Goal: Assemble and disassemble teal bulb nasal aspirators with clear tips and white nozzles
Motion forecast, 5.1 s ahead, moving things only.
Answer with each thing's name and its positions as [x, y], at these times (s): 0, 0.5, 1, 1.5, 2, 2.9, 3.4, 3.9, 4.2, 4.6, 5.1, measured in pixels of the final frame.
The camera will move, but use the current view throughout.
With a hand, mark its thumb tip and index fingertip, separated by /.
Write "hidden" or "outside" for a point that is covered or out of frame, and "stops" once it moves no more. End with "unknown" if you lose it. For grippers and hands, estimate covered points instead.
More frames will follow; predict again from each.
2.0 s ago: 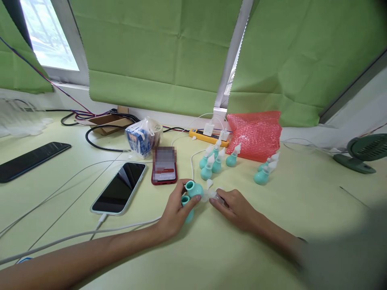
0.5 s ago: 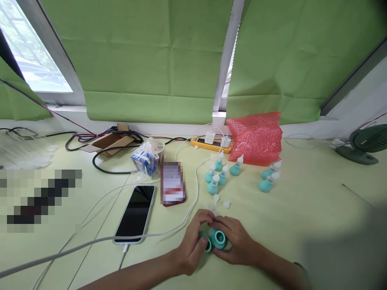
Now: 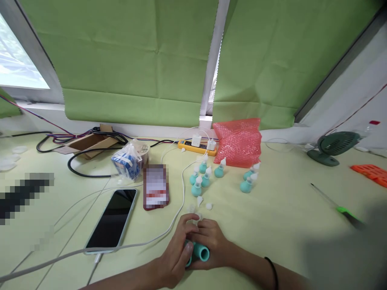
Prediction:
teal bulb: [201, 252] [235, 210] [231, 200] [233, 203] [232, 207] stops
teal bulb: [189, 258] [222, 201] [219, 196] stops
clear aspirator tip: hidden hidden [205, 258] [205, 258] [210, 255] [212, 253] [213, 258] [213, 260] [215, 261] [214, 265] [213, 261]
left hand: [190, 245]/[200, 233] [197, 245]/[204, 239] [198, 240]/[206, 232] [198, 235]/[203, 227] [199, 234]/[200, 224] [202, 237]/[207, 227] [202, 238]/[204, 234] [200, 240]/[206, 230] [202, 241]/[205, 236] stops
right hand: [187, 266]/[185, 243] [221, 208]/[223, 204] [220, 203]/[222, 195] [225, 199]/[230, 188] [209, 238]/[204, 224] [207, 239]/[207, 231] [209, 242]/[207, 234] [209, 242]/[207, 235] [210, 243]/[207, 238] stops

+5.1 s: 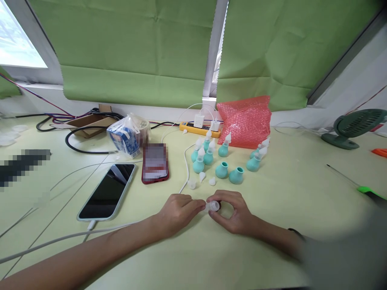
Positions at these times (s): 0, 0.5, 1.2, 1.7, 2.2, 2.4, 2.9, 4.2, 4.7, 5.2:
clear aspirator tip: [213, 206] [214, 201] [216, 194] [213, 197] [213, 195] [224, 192] [220, 197] [213, 191] [217, 198] [219, 205]
clear aspirator tip: [192, 184] [192, 184] [192, 182] [200, 192] [206, 194] [216, 193] [213, 190] [210, 186] [211, 189] [212, 191]
left hand: [202, 206]/[203, 205] [199, 203]/[201, 203] [191, 189]/[193, 175] [196, 194]/[200, 189] [202, 208]/[206, 201] [211, 234]/[213, 227] [202, 210]/[204, 209] [200, 210]/[207, 203] [199, 210]/[207, 205] [202, 216]/[216, 202]
right hand: [213, 211]/[208, 206] [212, 206]/[211, 203] [215, 199]/[214, 193] [210, 202]/[208, 186] [214, 200]/[214, 193] [222, 196]/[224, 191] [214, 195]/[210, 187] [211, 196]/[215, 187] [218, 189]/[212, 187] [216, 191]/[214, 187]

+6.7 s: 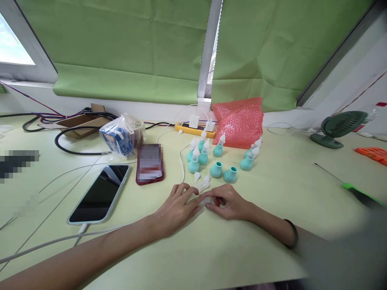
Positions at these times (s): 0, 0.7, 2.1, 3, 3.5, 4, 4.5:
clear aspirator tip: [207, 201] [203, 203] [206, 210] [207, 212] [206, 210] [204, 206] [204, 206]
left hand: [198, 207]/[208, 196] [196, 204]/[199, 205] [195, 216]/[195, 215] [198, 224]/[195, 221] [196, 219]/[192, 220] [196, 212]/[196, 212] [194, 212]/[193, 213]
right hand: [209, 207]/[202, 199] [202, 207]/[204, 208] [204, 213]/[208, 214] [205, 215]/[210, 219] [205, 212]/[206, 214] [202, 209]/[205, 211] [202, 208]/[206, 211]

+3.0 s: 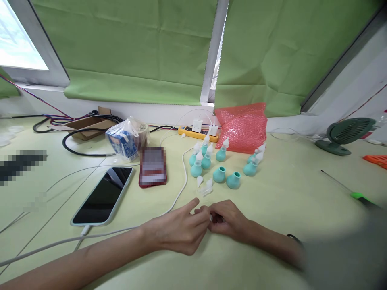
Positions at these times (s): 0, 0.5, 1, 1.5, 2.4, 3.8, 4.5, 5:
clear aspirator tip: [210, 217] [209, 215] [207, 212] [207, 211] [208, 212] [205, 206] [206, 207] [202, 208]
left hand: [201, 230]/[198, 227] [199, 225]/[194, 226] [199, 217]/[199, 218] [197, 218]/[196, 218] [197, 217]/[197, 218] [194, 207]/[198, 206] [195, 215]/[194, 217] [199, 212]/[203, 202]
right hand: [207, 220]/[213, 225] [208, 218]/[209, 219] [205, 214]/[208, 217] [205, 214]/[209, 217] [206, 214]/[209, 217] [205, 212]/[208, 211] [205, 211]/[206, 212] [206, 206]/[208, 211]

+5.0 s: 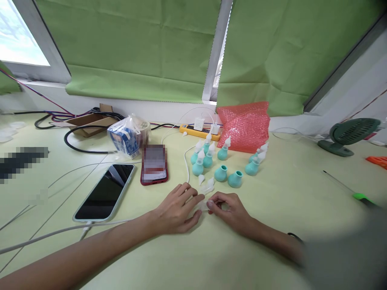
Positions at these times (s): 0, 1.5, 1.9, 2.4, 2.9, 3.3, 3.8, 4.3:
teal bulb: [198, 169] [198, 169] [198, 169] [198, 169] [197, 169] [196, 163] [217, 216] [218, 219]
clear aspirator tip: [204, 206] [210, 199] [206, 196] [205, 193] stops
clear aspirator tip: [200, 162] [200, 162] [200, 162] [200, 162] [200, 160] [204, 153] [206, 204] [204, 208]
white nozzle: [201, 155] [201, 155] [201, 155] [201, 155] [201, 154] [209, 146] [200, 199] [196, 203]
left hand: [201, 210]/[205, 200] [191, 193]/[192, 196] [196, 204]/[200, 200] [199, 215]/[203, 210] [200, 218]/[202, 213] [200, 217]/[203, 212] [196, 200]/[192, 205] [195, 189]/[190, 216]
right hand: [208, 204]/[210, 210] [213, 204]/[212, 198] [213, 201]/[212, 203] [215, 196]/[212, 198] [200, 172]/[195, 159] [203, 169]/[199, 155] [222, 222]/[209, 219] [213, 220]/[208, 223]

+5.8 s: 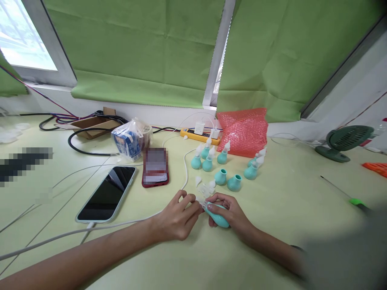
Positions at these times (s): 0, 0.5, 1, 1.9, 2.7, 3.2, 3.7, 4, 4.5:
teal bulb: [218, 216] [217, 216] [217, 216] [217, 215] [218, 212] [218, 229] [218, 235] [218, 239] [217, 249]
clear aspirator tip: [204, 205] [201, 205] [204, 205] [204, 205] [202, 204] [197, 225] [202, 234] [201, 237] [199, 215]
left hand: [198, 213]/[201, 213] [203, 211]/[202, 201] [199, 205]/[203, 205] [199, 205]/[200, 209] [189, 190]/[195, 188] [206, 225]/[195, 225] [203, 226]/[190, 239] [207, 220]/[190, 236] [201, 198]/[192, 219]
right hand: [207, 205]/[209, 204] [207, 208]/[208, 206] [208, 206]/[209, 205] [207, 206]/[209, 205] [207, 210]/[209, 202] [204, 236]/[210, 224] [204, 248]/[208, 229] [205, 252]/[210, 233] [209, 258]/[203, 253]

